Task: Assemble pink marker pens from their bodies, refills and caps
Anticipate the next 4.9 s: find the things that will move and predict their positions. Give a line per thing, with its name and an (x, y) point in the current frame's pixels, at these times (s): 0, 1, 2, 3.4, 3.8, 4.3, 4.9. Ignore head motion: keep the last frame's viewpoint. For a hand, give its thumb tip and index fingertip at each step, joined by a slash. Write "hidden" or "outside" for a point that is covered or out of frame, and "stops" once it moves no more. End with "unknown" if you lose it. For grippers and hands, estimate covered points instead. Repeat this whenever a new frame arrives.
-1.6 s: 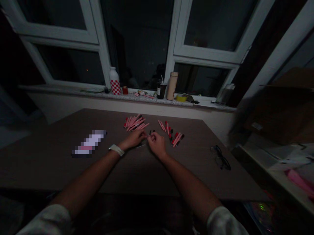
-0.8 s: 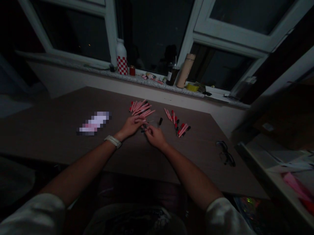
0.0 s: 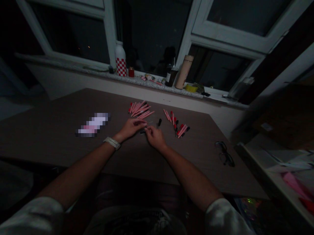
pink marker body: (147, 127) (140, 122) (142, 123) (145, 126) (146, 128) (156, 122) (157, 123)
left hand: (147, 125)/(147, 123) (147, 122)/(146, 123) (148, 127)/(148, 126) (147, 129)/(146, 127) (145, 121)/(144, 126) (139, 121)/(139, 122) (144, 129)/(142, 129)
right hand: (145, 129)/(145, 131) (157, 119)/(158, 124) (156, 121)/(157, 123) (149, 125)/(148, 128) (146, 129)/(147, 128) (158, 118)/(158, 119) (158, 118)/(160, 121)

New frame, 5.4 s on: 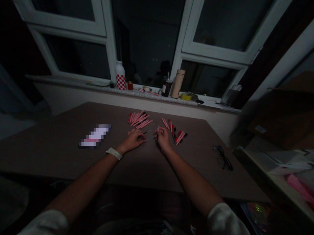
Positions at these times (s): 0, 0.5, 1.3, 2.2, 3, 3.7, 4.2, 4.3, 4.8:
pink marker body: (156, 132) (157, 132) (153, 133) (150, 135) (148, 136) stops
left hand: (146, 141)/(145, 140) (145, 141)/(144, 139) (144, 134)/(143, 134) (143, 133)/(144, 132) (145, 133)/(144, 132) (145, 134)/(144, 133) (145, 134)/(144, 133) (145, 134)/(144, 133) (145, 130)/(142, 135)
right hand: (156, 127)/(158, 129) (156, 127)/(158, 129) (151, 131)/(152, 131) (149, 137)/(148, 134) (147, 136)/(146, 137) stops

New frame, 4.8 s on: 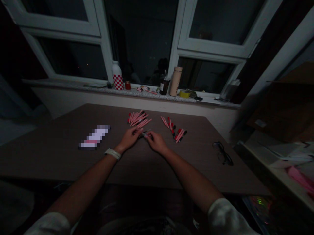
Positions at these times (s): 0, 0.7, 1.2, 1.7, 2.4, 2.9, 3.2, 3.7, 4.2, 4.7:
pink marker body: (146, 136) (146, 135) (145, 136) (145, 137) (147, 132) (148, 132) (148, 132) (154, 128) stops
left hand: (143, 130)/(141, 134) (143, 131)/(141, 135) (143, 131)/(140, 137) (143, 130)/(138, 139) (138, 131)/(140, 130) (138, 135)/(138, 135) (137, 135)/(137, 135) (136, 130)/(135, 131) (139, 131)/(138, 131) (142, 129)/(140, 128)
right hand: (145, 137)/(144, 136) (145, 137)/(144, 137) (145, 137)/(144, 137) (144, 138)/(143, 137) (148, 134)/(147, 135) (149, 133)/(147, 135) (149, 133)/(148, 134) (154, 130)/(153, 130) (154, 128)/(155, 130) (153, 126)/(153, 131)

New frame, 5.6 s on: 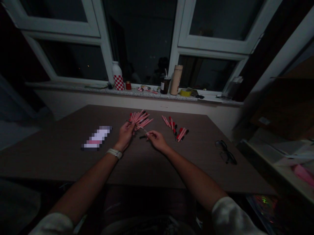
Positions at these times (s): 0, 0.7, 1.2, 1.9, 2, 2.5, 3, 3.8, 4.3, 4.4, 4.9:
pink marker body: (147, 133) (145, 133) (145, 132) (146, 133) (147, 134) (153, 131) (153, 131) (155, 131) (157, 130) stops
left hand: (136, 122)/(136, 125) (138, 123)/(136, 126) (138, 124)/(136, 127) (142, 126)/(140, 129) (145, 129)/(143, 130) (135, 124)/(135, 126) (137, 134)/(137, 132) (142, 134)/(142, 135) (138, 134)/(138, 133) (138, 134)/(138, 133) (145, 135)/(144, 130)
right hand: (145, 133)/(146, 136) (146, 135)/(146, 136) (147, 135)/(147, 135) (146, 135)/(144, 135) (146, 135)/(144, 136) (152, 129)/(150, 132) (153, 130)/(151, 132) (154, 130)/(152, 131) (157, 129)/(155, 130) stops

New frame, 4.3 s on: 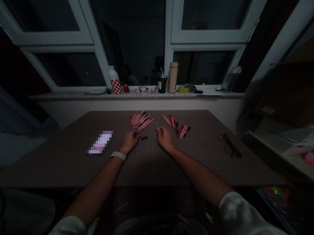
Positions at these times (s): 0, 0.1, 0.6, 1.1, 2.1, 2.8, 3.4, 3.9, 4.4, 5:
pink marker body: (158, 129) (159, 129) (159, 129) (159, 129) (159, 128) (158, 130) (158, 130) (154, 133) (150, 135) (149, 135)
left hand: (140, 135)/(140, 134) (140, 135)/(139, 134) (147, 136)/(145, 131) (151, 138)/(152, 132) (143, 139)/(144, 136) (145, 138)/(144, 137) (146, 140)/(145, 139) (143, 133)/(142, 133) stops
right hand: (158, 129)/(157, 130) (158, 129)/(157, 130) (158, 128)/(157, 130) (158, 129)/(157, 130) (158, 129)/(157, 131) (158, 130)/(157, 131) (157, 130)/(156, 131) (152, 133)/(152, 133) (149, 136)/(148, 135) (150, 136)/(148, 135)

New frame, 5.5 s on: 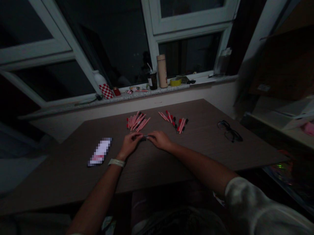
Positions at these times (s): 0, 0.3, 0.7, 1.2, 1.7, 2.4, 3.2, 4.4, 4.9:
pink marker body: (147, 136) (147, 138) (145, 137) (152, 131) (148, 134) (148, 136) (149, 138) (151, 133) (150, 136)
black marker cap: (144, 140) (144, 140) (143, 140) (143, 140) (140, 133) (142, 135) (145, 138) (147, 132) (146, 135)
right hand: (147, 138)/(145, 137) (146, 139)/(144, 138) (146, 138)/(144, 138) (152, 129)/(150, 132) (148, 134)/(147, 133) (148, 137)/(147, 135) (144, 143)/(143, 138) (147, 135)/(147, 132) (147, 138)/(146, 135)

